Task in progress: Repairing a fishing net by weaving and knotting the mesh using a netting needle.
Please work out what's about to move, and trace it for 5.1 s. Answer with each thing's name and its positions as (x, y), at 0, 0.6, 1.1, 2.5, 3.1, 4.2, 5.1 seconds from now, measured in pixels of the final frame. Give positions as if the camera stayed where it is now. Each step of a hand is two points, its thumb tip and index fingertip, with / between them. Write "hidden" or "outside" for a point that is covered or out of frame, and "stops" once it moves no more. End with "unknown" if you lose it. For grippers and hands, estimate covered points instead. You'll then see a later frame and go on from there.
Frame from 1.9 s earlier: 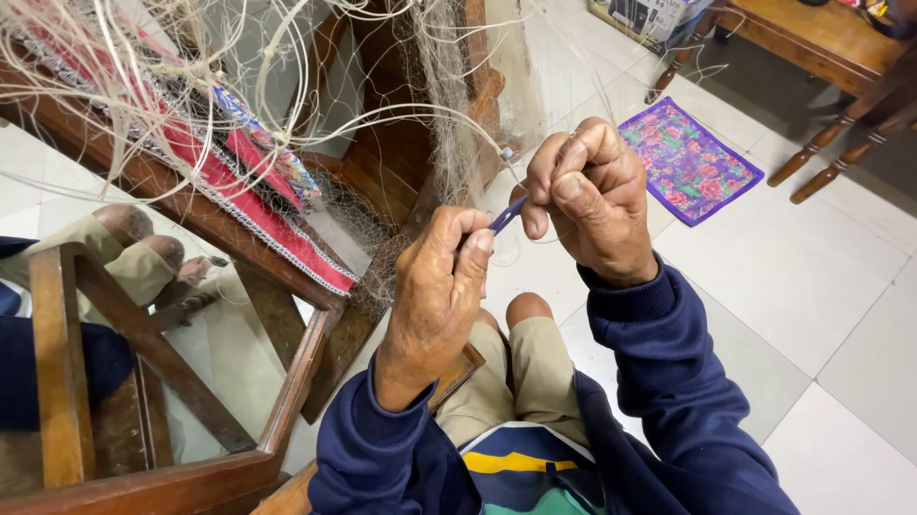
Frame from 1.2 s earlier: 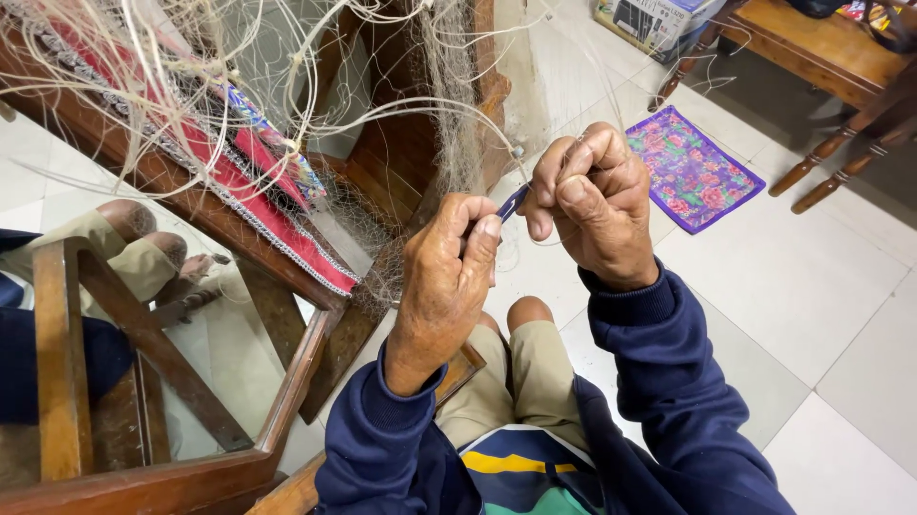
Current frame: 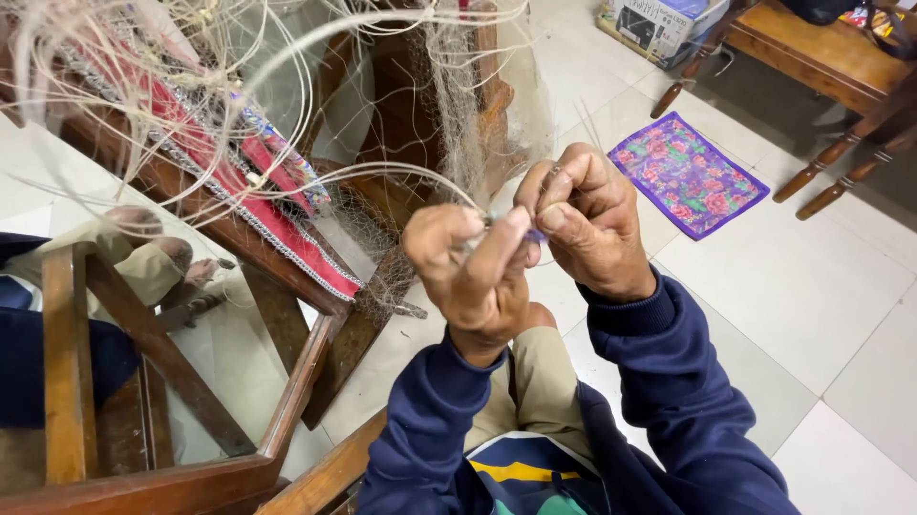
purple plastic netting needle: (527, 235) (465, 257) (470, 169) (516, 157) (547, 155) (465, 146) (330, 370)
nylon fishing net with white cords: (447, 129) (452, 134) (466, 97) (466, 82) (490, 73) (509, 112) (483, 139)
left hand: (532, 236)/(522, 215) (429, 259)/(443, 232) (462, 149)/(496, 160) (514, 119)/(531, 149) (541, 111)/(539, 145) (452, 88)/(497, 133) (364, 351)/(350, 334)
right hand: (549, 214)/(559, 210) (553, 220)/(558, 216) (572, 217)/(576, 207) (621, 203)/(623, 194) (617, 213)/(616, 205) (604, 219)/(603, 209) (592, 196)/(592, 195)

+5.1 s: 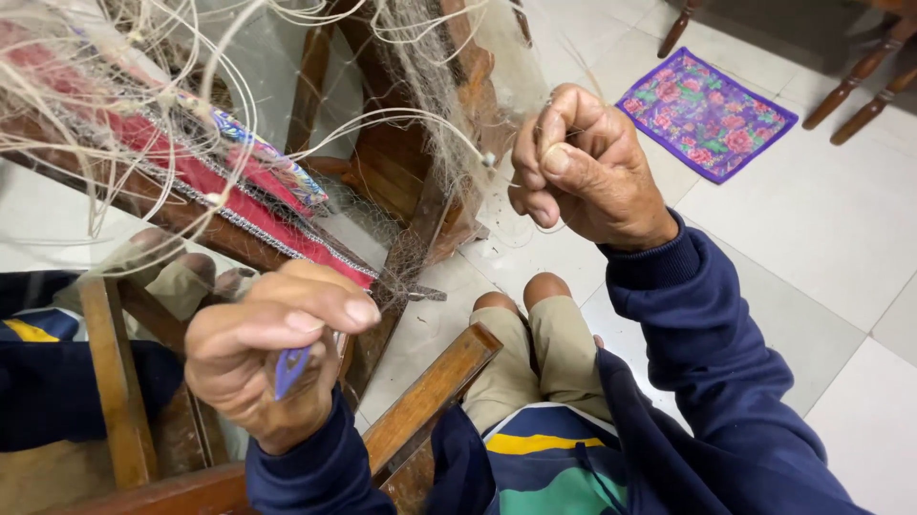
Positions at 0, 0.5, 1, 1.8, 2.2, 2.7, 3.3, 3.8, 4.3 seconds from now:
purple plastic netting needle: (292, 368) (381, 218) (455, 117) (391, 121) (398, 117) (343, 48) (533, 153) (523, 151) (604, 262)
nylon fishing net with white cords: (430, 114) (422, 101) (413, 59) (415, 42) (411, 32) (213, 60) (210, 44) (394, 8) (400, 109)
left hand: (324, 346)/(310, 331) (356, 225)/(345, 213) (400, 97)/(422, 120) (434, 73)/(425, 111) (406, 74)/(426, 109) (495, 23)/(462, 105) (505, 85)/(508, 105) (543, 116)/(563, 132) (662, 376)/(722, 324)
right hand: (551, 157)/(555, 156) (565, 150)/(575, 145) (566, 156)/(571, 157) (560, 166)/(564, 164) (557, 168)/(558, 167) (562, 165)/(568, 161) (587, 150)/(585, 144) (568, 173)/(561, 153) (534, 184)/(536, 174)

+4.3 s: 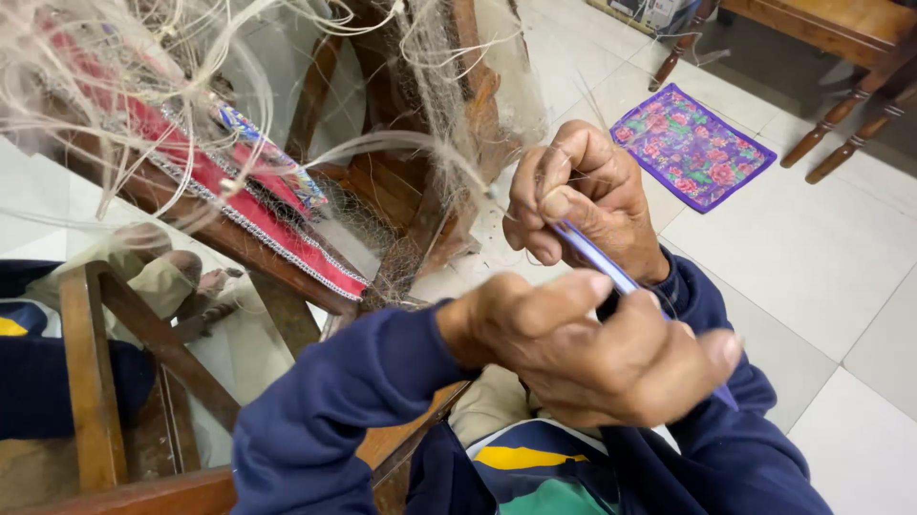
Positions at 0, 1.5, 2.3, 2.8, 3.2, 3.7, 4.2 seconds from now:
purple plastic netting needle: (619, 278) (588, 400) (585, 360) (575, 342) (463, 249) (465, 164) (483, 180)
nylon fishing net with white cords: (430, 122) (411, 103) (416, 95) (414, 92) (415, 112) (411, 105) (409, 105)
left hand: (673, 389)/(732, 341) (600, 366)/(598, 361) (582, 337)/(598, 324) (572, 335)/(595, 318) (463, 248)/(484, 228) (456, 169)/(456, 158) (469, 174)/(467, 167)
right hand: (554, 200)/(555, 191) (535, 173)/(537, 174) (544, 166)/(546, 166) (546, 175)/(549, 169) (545, 167)/(550, 159) stops

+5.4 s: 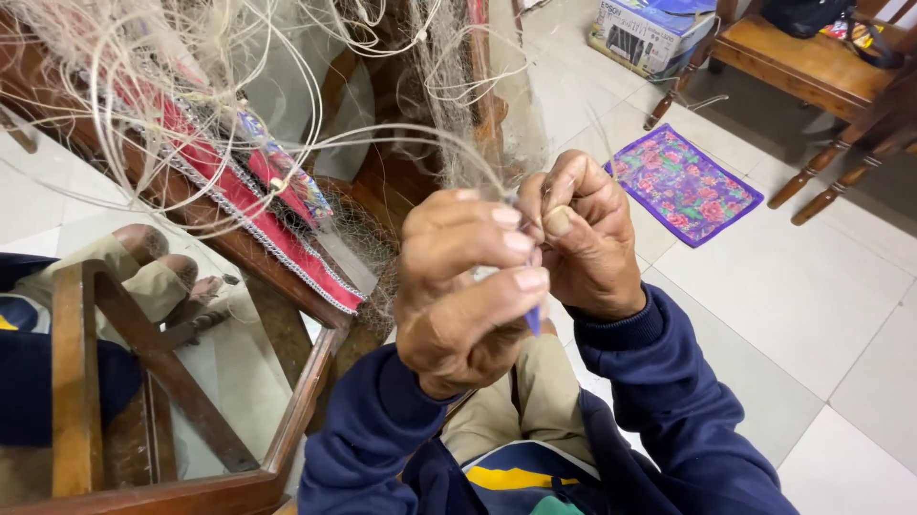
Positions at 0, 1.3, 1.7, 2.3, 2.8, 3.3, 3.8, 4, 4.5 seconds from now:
purple plastic netting needle: (532, 312) (387, 413) (369, 371) (451, 346) (490, 330) (480, 311) (428, 300) (443, 360) (471, 360)
nylon fishing net with white cords: (451, 114) (445, 156) (443, 149) (447, 123) (454, 114) (444, 117) (438, 125) (439, 127) (441, 136)
left hand: (539, 302)/(531, 287) (339, 470)/(321, 474) (297, 487)/(290, 446) (423, 427)/(402, 395) (431, 371)/(433, 347) (433, 291)/(473, 270) (401, 303)/(419, 278) (443, 366)/(464, 344) (483, 357)/(497, 345)
right hand: (555, 219)/(557, 212) (526, 229)/(534, 218) (513, 219)/(523, 213) (529, 200)/(529, 202) (552, 192)/(554, 189) (551, 176)/(553, 175) (532, 174)/(534, 175) (527, 179)/(529, 177) (532, 191)/(532, 193)

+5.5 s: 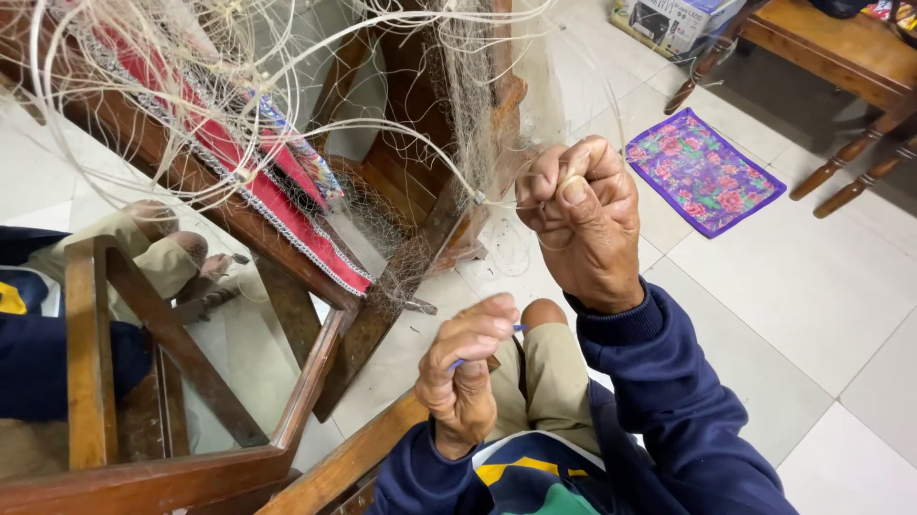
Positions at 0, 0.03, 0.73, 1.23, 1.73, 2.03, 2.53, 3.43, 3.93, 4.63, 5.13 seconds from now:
purple plastic netting needle: (473, 353) (476, 349) (519, 305) (490, 235) (471, 183) (477, 171) (505, 206) (506, 301) (426, 377) (340, 424) (379, 285)
nylon fishing net with white cords: (466, 126) (465, 127) (459, 123) (461, 116) (457, 105) (459, 104) (461, 101) (463, 116) (452, 124) (461, 131) (463, 128)
left hand: (469, 362)/(490, 350) (461, 360)/(485, 348) (483, 298)/(524, 288) (479, 246)/(489, 216) (452, 196)/(464, 179) (458, 183)/(468, 174) (481, 200)/(480, 209) (581, 441)/(591, 453) outside (270, 484)/(310, 423) (334, 315)/(345, 282)
right hand: (573, 189)/(572, 190) (574, 188)/(573, 187) (552, 205)/(556, 199) (541, 190)/(552, 190) (531, 192)/(542, 194) (530, 193)/(539, 193) (538, 192)/(540, 187) (518, 206)/(522, 206) (509, 212)/(518, 214) (524, 202)/(531, 202) (543, 197)/(549, 193)

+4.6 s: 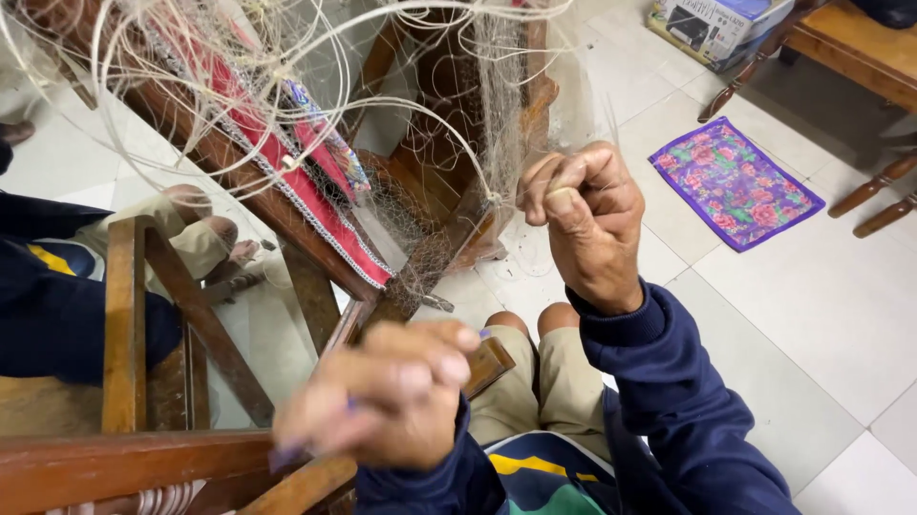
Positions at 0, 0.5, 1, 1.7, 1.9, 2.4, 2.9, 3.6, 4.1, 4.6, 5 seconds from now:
purple plastic netting needle: (365, 401) (407, 270) (478, 262) (375, 361) (304, 335) (272, 372) (500, 325) (512, 278) (492, 253) (435, 222) (509, 175)
nylon fishing net with white cords: (497, 122) (499, 118) (493, 114) (488, 124) (485, 130) (455, 141) (512, 93) (513, 101) (508, 110) (510, 111) (517, 109)
left hand: (296, 453)/(338, 396) (363, 296)/(375, 265) (439, 268)/(460, 231) (333, 433)/(342, 392) (228, 426)/(248, 382) (262, 422)/(265, 390) (518, 329)/(527, 319) (529, 265)/(540, 266) (482, 271)/(486, 249) (435, 236)/(435, 217) (483, 188)/(497, 172)
right hand: (557, 196)/(563, 196) (577, 191)/(582, 188) (578, 193)/(584, 190) (543, 191)/(557, 186) (540, 200)/(553, 194) (563, 190)/(578, 187) (578, 188)/(584, 186) (611, 188)/(623, 190) (590, 186)/(604, 189) (579, 195)/(593, 200) (582, 203)/(589, 209)

